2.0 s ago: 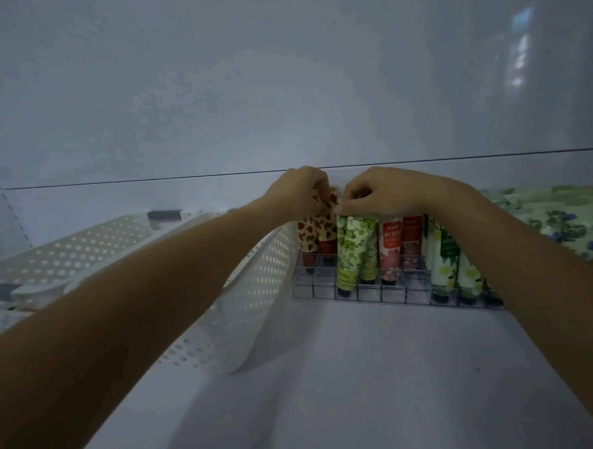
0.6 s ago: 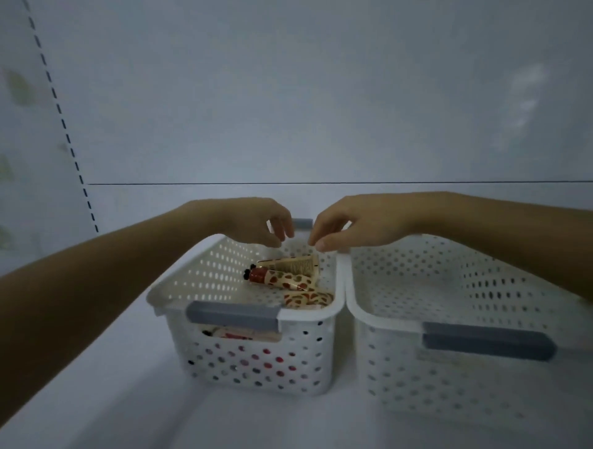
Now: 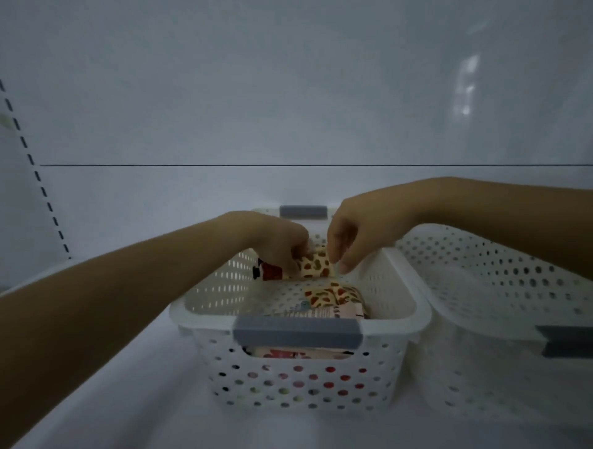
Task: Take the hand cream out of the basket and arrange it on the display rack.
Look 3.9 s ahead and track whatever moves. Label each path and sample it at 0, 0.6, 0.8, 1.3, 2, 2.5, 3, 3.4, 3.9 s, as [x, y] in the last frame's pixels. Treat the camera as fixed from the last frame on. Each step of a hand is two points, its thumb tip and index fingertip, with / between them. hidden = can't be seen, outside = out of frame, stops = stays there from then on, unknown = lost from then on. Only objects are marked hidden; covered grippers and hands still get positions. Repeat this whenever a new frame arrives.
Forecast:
strawberry-print hand cream tube: [296, 267] [283, 206] [281, 171] [465, 146] [569, 198] outside outside outside [584, 251]
strawberry-print hand cream tube: [322, 297] [313, 275] [325, 232] [573, 139] [567, 246] [581, 256] [581, 256] [576, 251] [571, 251]
left hand: [304, 271]/[294, 261] [298, 206]/[292, 184] [295, 171]/[282, 142] [459, 132]/[461, 109] [545, 169]/[511, 145] outside [556, 206]/[529, 208] [547, 213]/[531, 211] [552, 189]/[533, 190]
right hand: [330, 272]/[325, 266] [305, 275]/[294, 268] [316, 209]/[300, 193] [573, 98]/[580, 89] [545, 208]/[535, 198] [580, 169]/[553, 158] outside/[579, 157] [572, 203]/[552, 193] [561, 212]/[541, 199]

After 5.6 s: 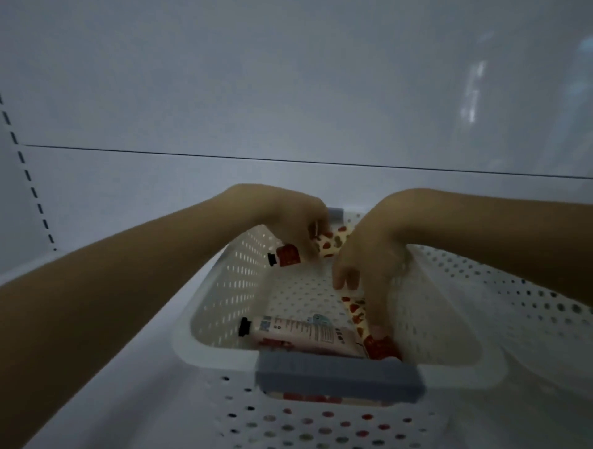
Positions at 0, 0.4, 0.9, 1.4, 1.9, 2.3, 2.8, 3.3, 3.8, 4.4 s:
strawberry-print hand cream tube: [310, 247] [305, 191] [354, 130] outside outside outside outside outside outside outside
strawberry-print hand cream tube: hidden [358, 292] [458, 176] outside outside outside outside outside outside outside
left hand: [323, 257]/[320, 239] [324, 189]/[313, 178] [373, 125]/[346, 115] outside/[546, 144] outside/[542, 133] [589, 188]/[549, 143] outside outside [583, 240]/[589, 237] outside

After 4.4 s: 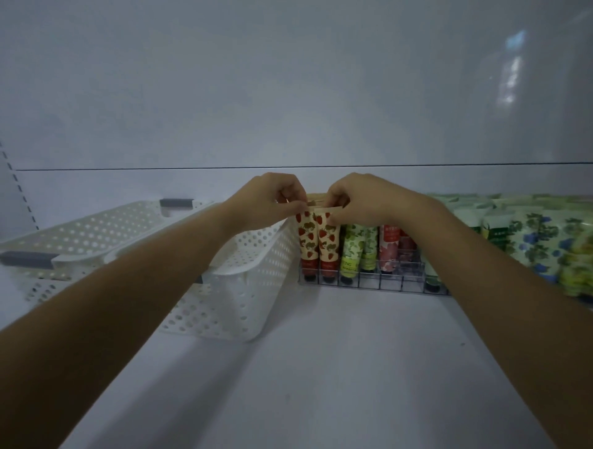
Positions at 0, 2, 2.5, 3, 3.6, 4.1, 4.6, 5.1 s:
pink floral hand cream tube: hidden hidden [128, 211] [171, 165] [311, 180] [392, 199] [398, 234] [397, 231]
pink floral hand cream tube: hidden [208, 327] [210, 260] [291, 167] [396, 179] [414, 226] [412, 240] [412, 240]

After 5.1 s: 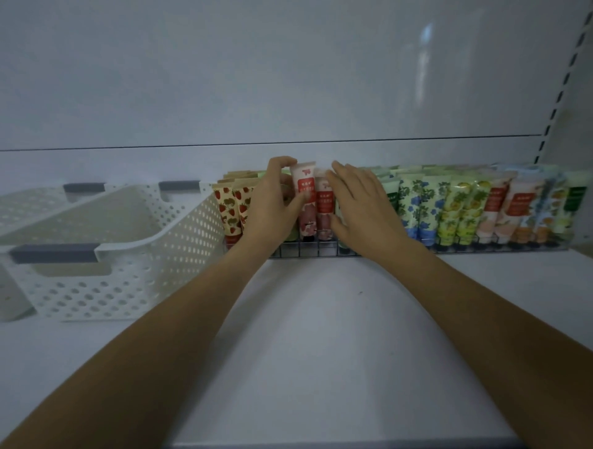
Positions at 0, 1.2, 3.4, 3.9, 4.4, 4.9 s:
pink floral hand cream tube: [306, 201] [309, 220] stops
pink floral hand cream tube: hidden hidden hidden [77, 222] [40, 164] [23, 102]
light green patterned hand cream tube: hidden hidden hidden hidden [19, 251] [142, 112]
left hand: [307, 191]/[297, 161] [227, 126]/[231, 110] unknown
right hand: [337, 220]/[335, 178] [297, 189]/[290, 169] outside/[8, 236] unknown

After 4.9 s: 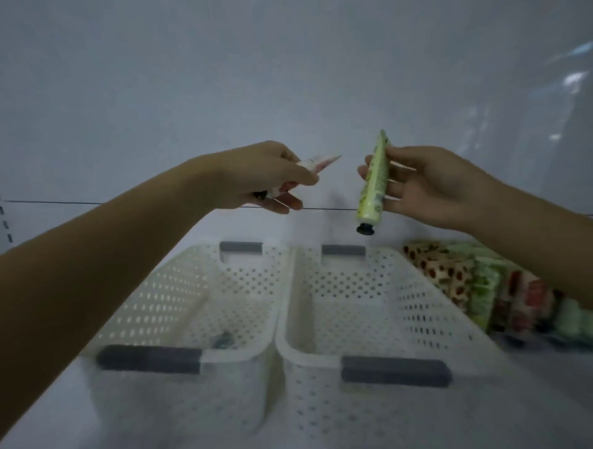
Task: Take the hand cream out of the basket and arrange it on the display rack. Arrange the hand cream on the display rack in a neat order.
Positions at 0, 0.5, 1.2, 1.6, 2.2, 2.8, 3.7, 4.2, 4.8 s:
strawberry-print hand cream tube: [461, 285] [461, 285] [461, 285] [461, 285] [461, 285] [461, 285] [474, 296] [472, 300] [464, 301]
strawberry-print hand cream tube: [439, 275] [439, 275] [439, 275] [439, 275] [439, 275] [439, 275] [438, 295] [439, 299] [436, 300]
pink floral hand cream tube: [298, 176] [556, 219] [503, 261] [506, 259] [574, 271] [571, 308] [562, 304] stops
light green patterned hand cream tube: [373, 183] outside [517, 289] [506, 303] stops
left hand: [317, 177]/[309, 177] [544, 200]/[553, 209] [507, 248]/[487, 249] [499, 241]/[490, 245] [528, 259]/[531, 280] [515, 304]/[499, 309] [452, 260]/[451, 258] [453, 263]/[472, 260] [471, 258]/[461, 259]
right hand: [381, 151]/[367, 154] [587, 201]/[571, 199] [533, 258]/[521, 243] [529, 266]/[516, 247] outside [569, 255]/[545, 254] [467, 262]/[464, 257] [477, 255]/[473, 252] [485, 268]/[488, 267]

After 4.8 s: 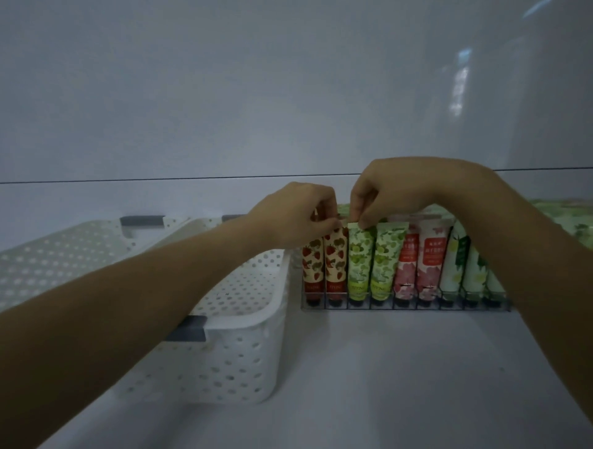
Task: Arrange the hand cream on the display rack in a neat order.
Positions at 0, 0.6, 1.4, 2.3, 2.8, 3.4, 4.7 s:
left hand: [342, 219]/[333, 220] [342, 218]/[346, 217] [321, 200]/[329, 205] [305, 211]/[318, 217] [311, 203]/[328, 208] [311, 207]/[332, 211] [308, 203]/[322, 206]
right hand: [352, 228]/[350, 226] [379, 232]/[371, 228] [348, 205]/[345, 204] [331, 209]/[321, 218] [348, 199]/[339, 201] [360, 208]/[352, 209] [326, 200]/[320, 201]

